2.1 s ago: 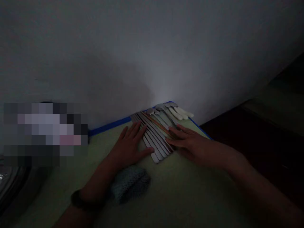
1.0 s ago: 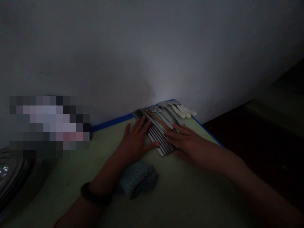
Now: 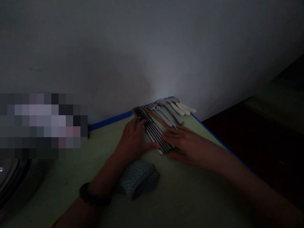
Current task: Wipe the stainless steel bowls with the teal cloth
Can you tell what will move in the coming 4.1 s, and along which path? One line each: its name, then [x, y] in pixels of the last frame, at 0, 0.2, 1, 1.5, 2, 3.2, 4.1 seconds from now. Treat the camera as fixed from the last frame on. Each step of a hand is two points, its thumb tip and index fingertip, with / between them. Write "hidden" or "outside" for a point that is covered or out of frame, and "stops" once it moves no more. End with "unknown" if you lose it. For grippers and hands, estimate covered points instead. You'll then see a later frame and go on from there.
teal cloth: [139, 179] [139, 179] [139, 179] [139, 179] [139, 179] [139, 179] [87, 185]
bunch of metal chopsticks: [153, 130] [153, 130] [151, 128] [152, 129] [152, 129] [152, 134] [140, 158]
left hand: [159, 144]/[147, 122] [161, 144]/[145, 118] [161, 143]/[147, 127] [155, 140]/[152, 123] [156, 142]/[155, 125] [156, 141]/[153, 124] outside
right hand: [168, 154]/[160, 141] [166, 151]/[162, 141] [163, 152]/[160, 142] [164, 149]/[161, 140] [166, 147]/[161, 136] [165, 140]/[161, 129] [106, 192]/[98, 177]

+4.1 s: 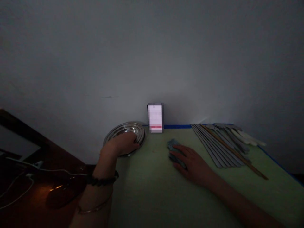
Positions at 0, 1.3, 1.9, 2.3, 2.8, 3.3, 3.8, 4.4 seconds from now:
teal cloth: [175, 151] [184, 145] [183, 140] [195, 152] [195, 129] [190, 141] [179, 155] [180, 149]
small stainless steel bowl: [127, 135] [171, 159] [173, 156] [174, 151] [171, 159] [162, 173] [171, 164] [173, 159]
left hand: [137, 146]/[134, 148] [163, 159]/[166, 163] [165, 144]/[166, 142] [168, 142]/[166, 144] [165, 144]/[166, 144] [165, 149]/[165, 150] [168, 145]/[168, 146] [168, 141]/[161, 146]
right hand: [175, 165]/[170, 153] [188, 149]/[187, 146] [192, 145]/[188, 146] [189, 153]/[186, 152] [196, 118]/[193, 126] [197, 132]/[199, 137] [173, 155]/[166, 143] [175, 141]/[178, 141]

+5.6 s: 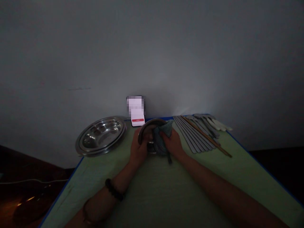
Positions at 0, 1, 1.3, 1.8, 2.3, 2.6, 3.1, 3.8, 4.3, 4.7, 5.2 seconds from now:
teal cloth: [162, 138] [161, 139] [160, 136] [163, 138] [160, 136] [161, 137] [170, 130] [164, 133] [162, 138] [162, 132] [164, 132]
left hand: [148, 134]/[146, 126] [146, 135]/[145, 124] [144, 129]/[147, 128] [147, 140]/[148, 126] [144, 133]/[142, 125] [146, 136]/[146, 125] [146, 136]/[149, 129] [150, 132]/[147, 129] [146, 134]/[145, 122] [141, 129]/[143, 125] [146, 137]/[152, 126]

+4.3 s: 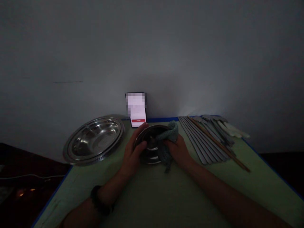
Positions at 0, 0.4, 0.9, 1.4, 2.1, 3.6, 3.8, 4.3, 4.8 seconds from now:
teal cloth: [167, 143] [167, 137] [170, 136] [174, 134] [180, 132] [165, 136] stops
small stainless steel bowl: [153, 144] [151, 139] [159, 136] [167, 143] [161, 136] [155, 151] [157, 149] [155, 150] [156, 146]
left hand: [148, 140]/[147, 125] [143, 132]/[145, 127] [148, 146]/[156, 132] [161, 163]/[170, 148] [148, 144]/[150, 135] [154, 151]/[152, 127] [158, 154]/[155, 129] [149, 143]/[146, 131] [158, 153]/[152, 130]

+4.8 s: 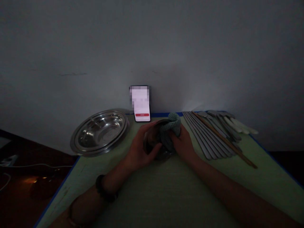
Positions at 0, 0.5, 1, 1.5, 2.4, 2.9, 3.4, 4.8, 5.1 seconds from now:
small stainless steel bowl: [159, 139] [162, 139] [157, 148] [162, 137] [159, 142] [162, 140] [158, 153] [159, 138] [157, 138]
left hand: [161, 146]/[156, 123] [159, 147]/[158, 122] [144, 132]/[148, 123] [160, 144]/[156, 122] [155, 140]/[154, 138] [163, 149]/[157, 120] unknown
right hand: [168, 129]/[169, 125] [170, 127]/[171, 124] [164, 134]/[165, 129] [170, 126]/[172, 122] [168, 130]/[167, 126] [168, 129]/[169, 125] [166, 134]/[166, 129] [169, 127]/[167, 127] [169, 130]/[168, 125]

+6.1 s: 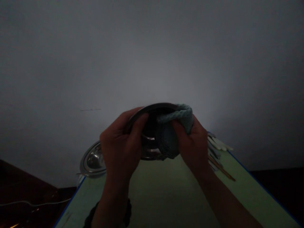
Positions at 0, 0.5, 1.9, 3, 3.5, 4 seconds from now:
teal cloth: [172, 129] [177, 129] [176, 123] [176, 119] [177, 123] [166, 127]
small stainless steel bowl: [153, 131] [165, 124] [158, 114] [162, 132] [167, 113] [154, 128]
left hand: [145, 115]/[146, 110] [163, 122]/[157, 107] [144, 112]/[140, 100] [158, 119]/[161, 120] [179, 134]/[164, 104] [158, 121]/[150, 133]
right hand: [172, 121]/[170, 114] [175, 119]/[173, 115] [178, 116]/[175, 111] [172, 120]/[171, 118] [177, 120]/[178, 109] [173, 117]/[168, 110]

